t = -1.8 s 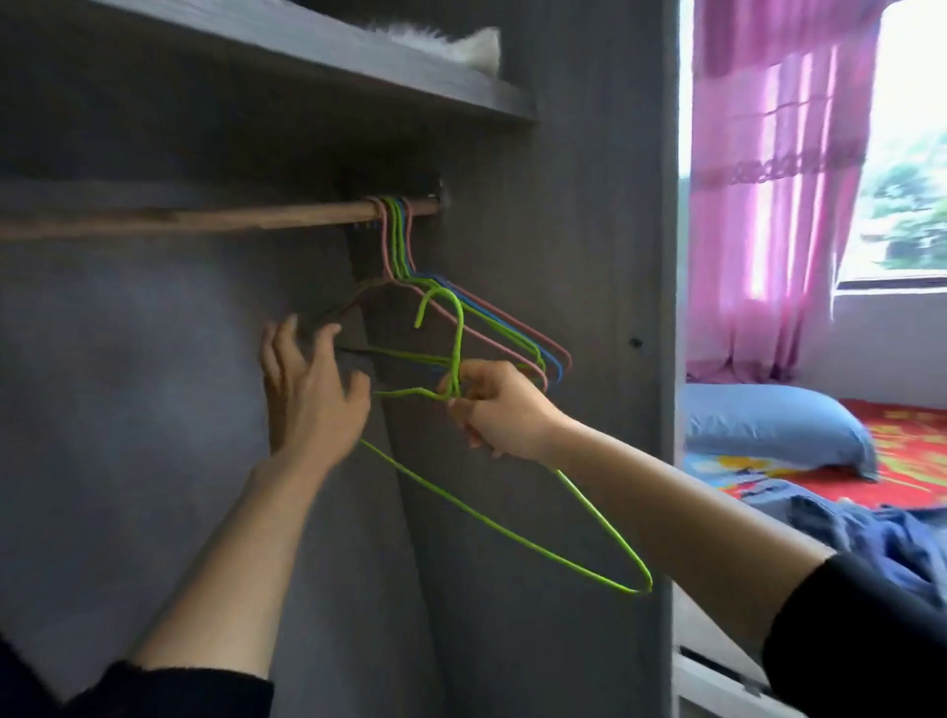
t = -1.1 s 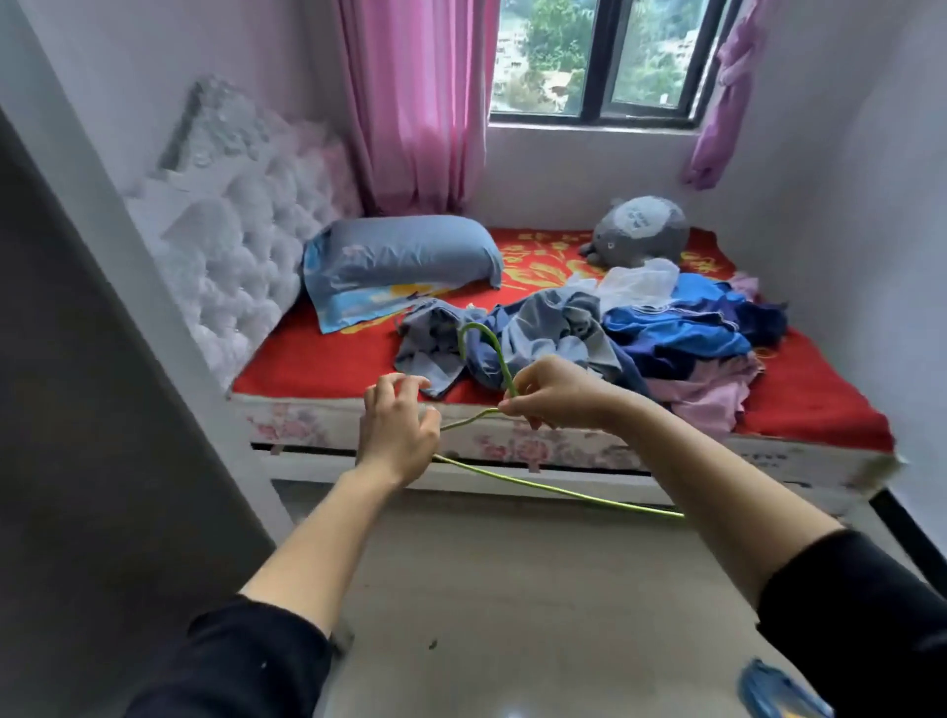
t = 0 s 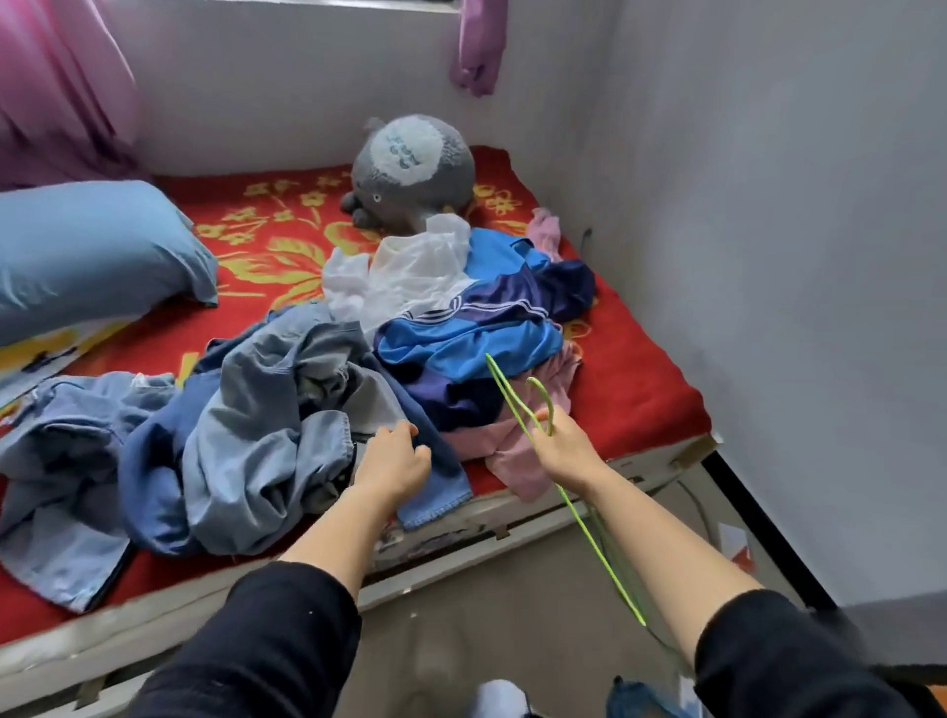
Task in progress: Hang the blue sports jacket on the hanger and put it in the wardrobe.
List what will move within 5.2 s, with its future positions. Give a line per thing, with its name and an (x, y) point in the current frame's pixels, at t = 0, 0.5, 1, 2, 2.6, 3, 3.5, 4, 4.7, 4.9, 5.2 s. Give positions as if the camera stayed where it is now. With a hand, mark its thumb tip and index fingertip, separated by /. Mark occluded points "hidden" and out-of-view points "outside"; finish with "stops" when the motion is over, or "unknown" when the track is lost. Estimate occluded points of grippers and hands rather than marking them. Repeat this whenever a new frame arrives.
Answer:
green wire hanger: (555, 474) (571, 331) (537, 327) (530, 325) (600, 132) outside outside (608, 56) (581, 179) (568, 197) (526, 217)
blue sports jacket: (481, 326) (481, 326) (481, 326) (491, 308) (523, 241) (520, 155) (496, 136) (515, 179) (495, 241) stops
left hand: (416, 447)/(410, 432) (443, 330)/(433, 330) (432, 315)/(422, 302) (469, 312)/(464, 294) (522, 153)/(520, 145) outside outside outside (454, 79)/(453, 93) (475, 80)/(463, 105) (504, 103)/(499, 122)
right hand: (537, 431)/(532, 431) (559, 311)/(540, 311) (515, 332)/(514, 332) (499, 310)/(503, 310) (576, 144)/(566, 147) (594, 26)/(595, 31) outside (588, 51)/(575, 54) (581, 145)/(580, 147) (561, 171)/(556, 175) (508, 180)/(503, 165)

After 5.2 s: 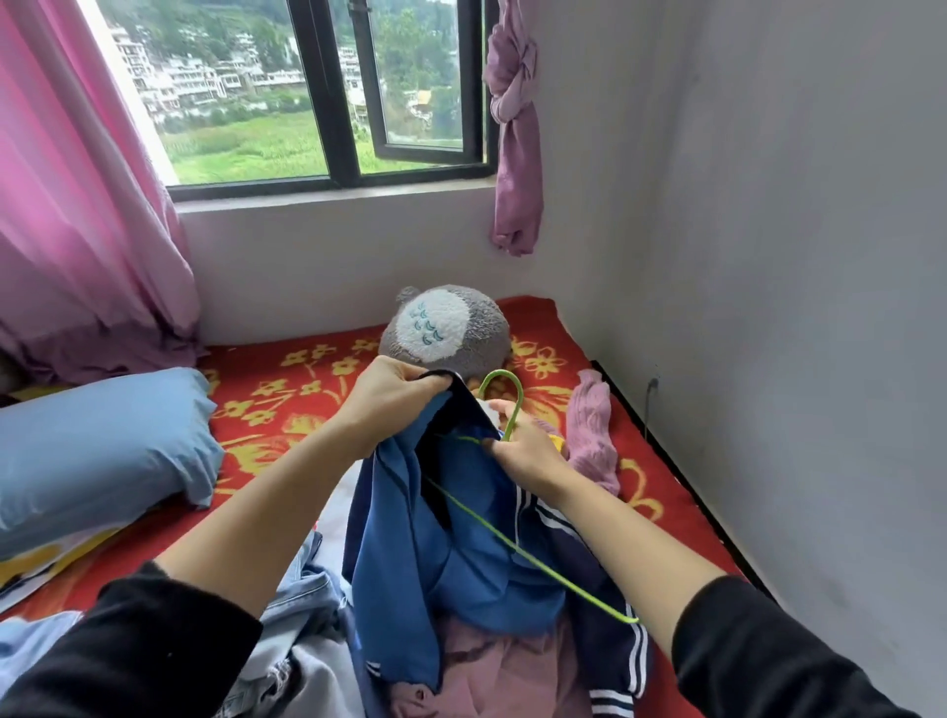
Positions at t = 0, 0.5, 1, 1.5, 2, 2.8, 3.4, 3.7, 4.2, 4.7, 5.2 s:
green wire hanger: (511, 496) (505, 501) (550, 474) (517, 521) (471, 509) (435, 448) (417, 385) (412, 347) (177, 457) hidden hidden
blue sports jacket: (466, 548) (469, 561) (479, 550) (461, 569) (441, 565) (444, 539) (429, 539) (401, 573) outside hidden hidden
left hand: (455, 378)/(451, 398) (413, 463)/(422, 431) (399, 447)/(396, 450) (428, 459)/(393, 459) (383, 460)/(340, 462) (369, 415)/(347, 435) (345, 376)/(313, 415) (274, 336)/(197, 398) outside unknown
right hand: (483, 446)/(483, 416) (481, 446)/(492, 453) (538, 421)/(548, 423) (504, 481)/(496, 474) (588, 454)/(577, 448) (535, 420)/(535, 437) (505, 421)/(496, 410) (453, 269)/(479, 273) (247, 189)/(221, 197) unknown

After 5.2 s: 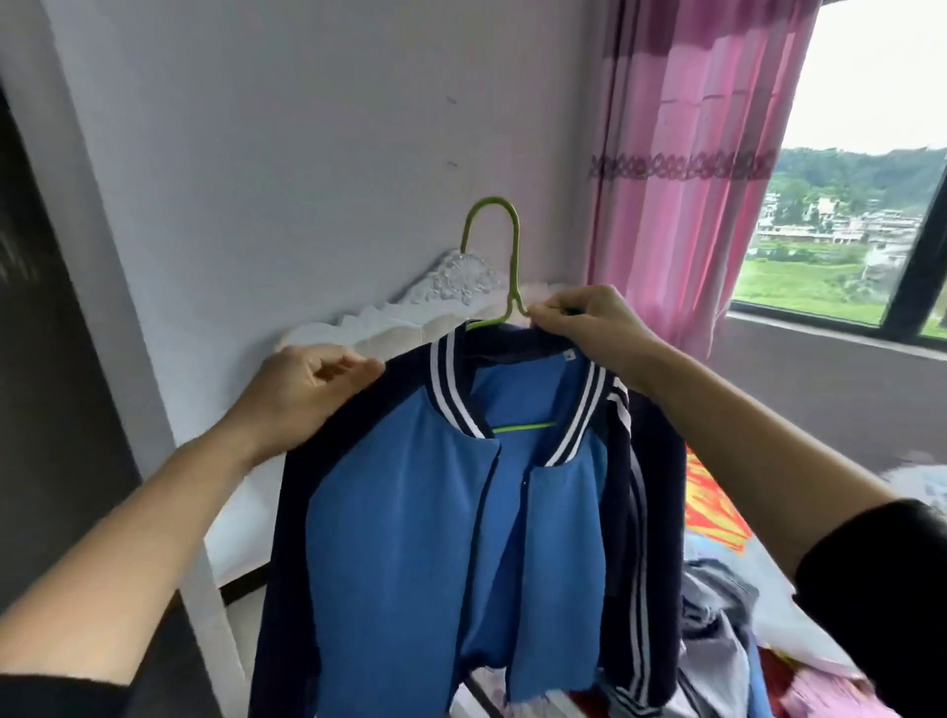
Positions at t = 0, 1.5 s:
green wire hanger: (506, 370) outside
blue sports jacket: (481, 526) outside
left hand: (380, 360)/(382, 375) outside
right hand: (526, 312)/(536, 335) outside

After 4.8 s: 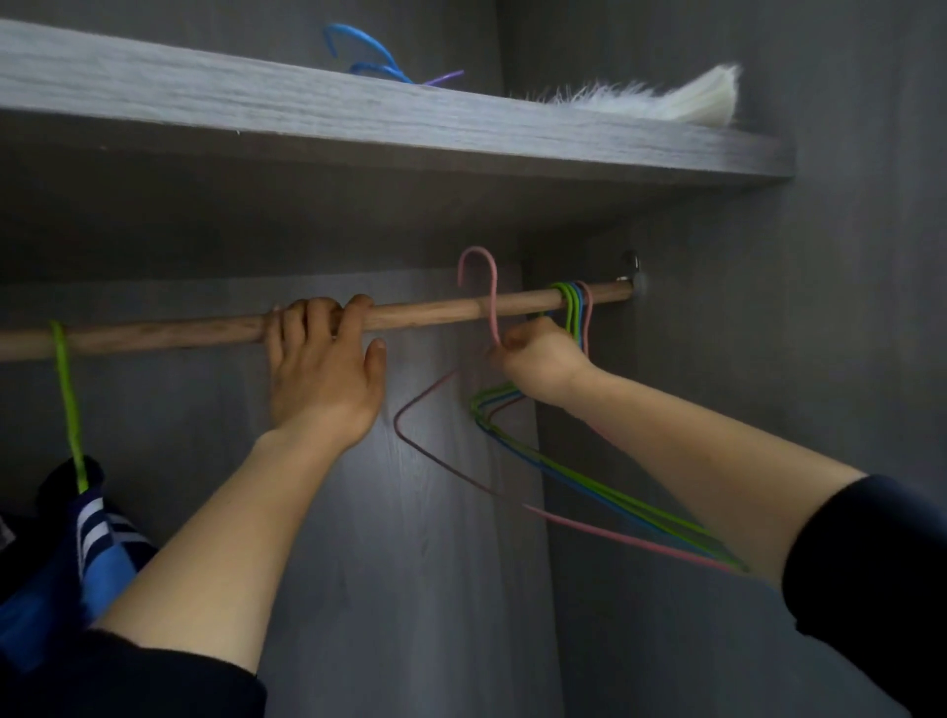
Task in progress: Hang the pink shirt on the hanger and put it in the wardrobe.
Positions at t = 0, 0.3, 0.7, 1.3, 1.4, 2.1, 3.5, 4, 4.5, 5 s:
pink wire hanger: (533, 437) (530, 481) (679, 662) hidden hidden hidden hidden hidden hidden hidden
left hand: (375, 342)/(357, 300) (377, 345)/(358, 286) (459, 412)/(444, 348) unknown
right hand: (486, 352)/(498, 366) (481, 362)/(482, 385) (625, 537)/(622, 561) unknown

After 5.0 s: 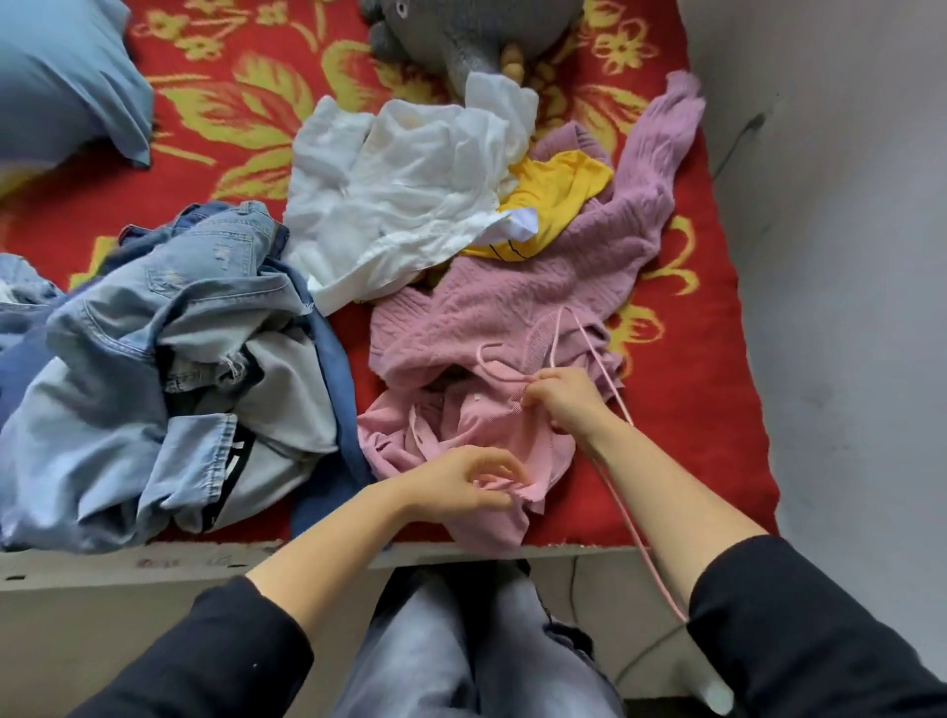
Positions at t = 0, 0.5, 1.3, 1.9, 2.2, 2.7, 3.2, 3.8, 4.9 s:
pink wire hanger: (592, 429) (791, 189) hidden outside (871, 222) (698, 219) (702, 207) (759, 230) (667, 140)
pink button-up shirt: (466, 452) (574, 390) (790, 97) (591, 284) (581, 302) (617, 322) (624, 328) (629, 332) (594, 302)
left hand: (504, 498)/(524, 486) (589, 298)/(601, 223) unknown
right hand: (525, 403)/(524, 402) (784, 76)/(800, 96) unknown

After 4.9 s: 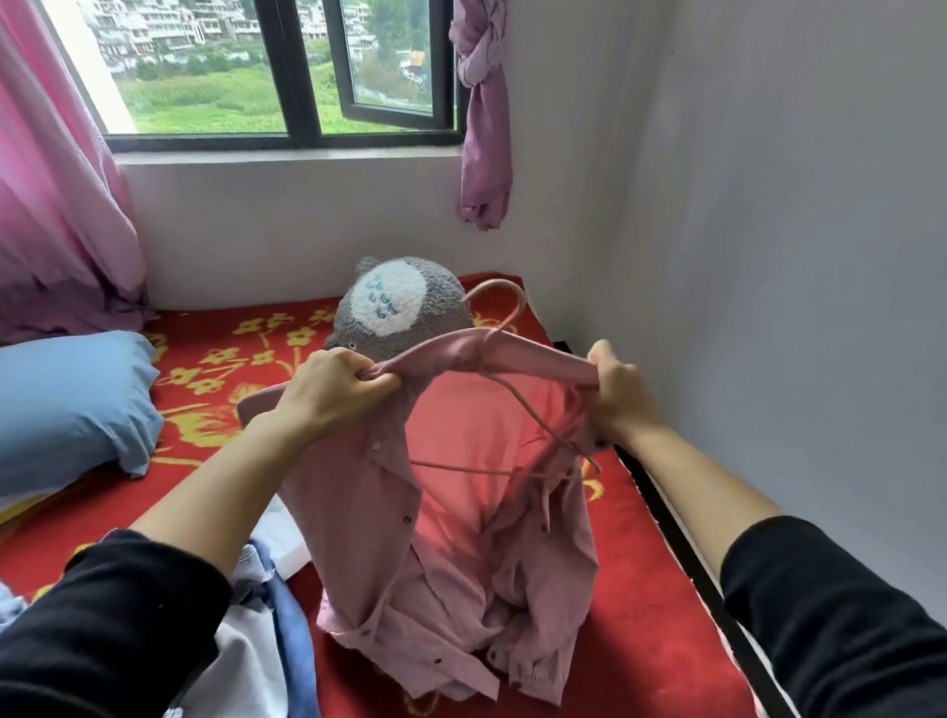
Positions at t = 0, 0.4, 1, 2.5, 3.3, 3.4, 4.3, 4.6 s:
pink wire hanger: (466, 422) (473, 439) (465, 401) hidden hidden hidden hidden hidden
left hand: (391, 381)/(361, 395) (405, 391)/(373, 404) (398, 361)/(376, 390) unknown
right hand: (567, 368)/(586, 371) (642, 403)/(631, 403) (524, 383)/(514, 373) unknown

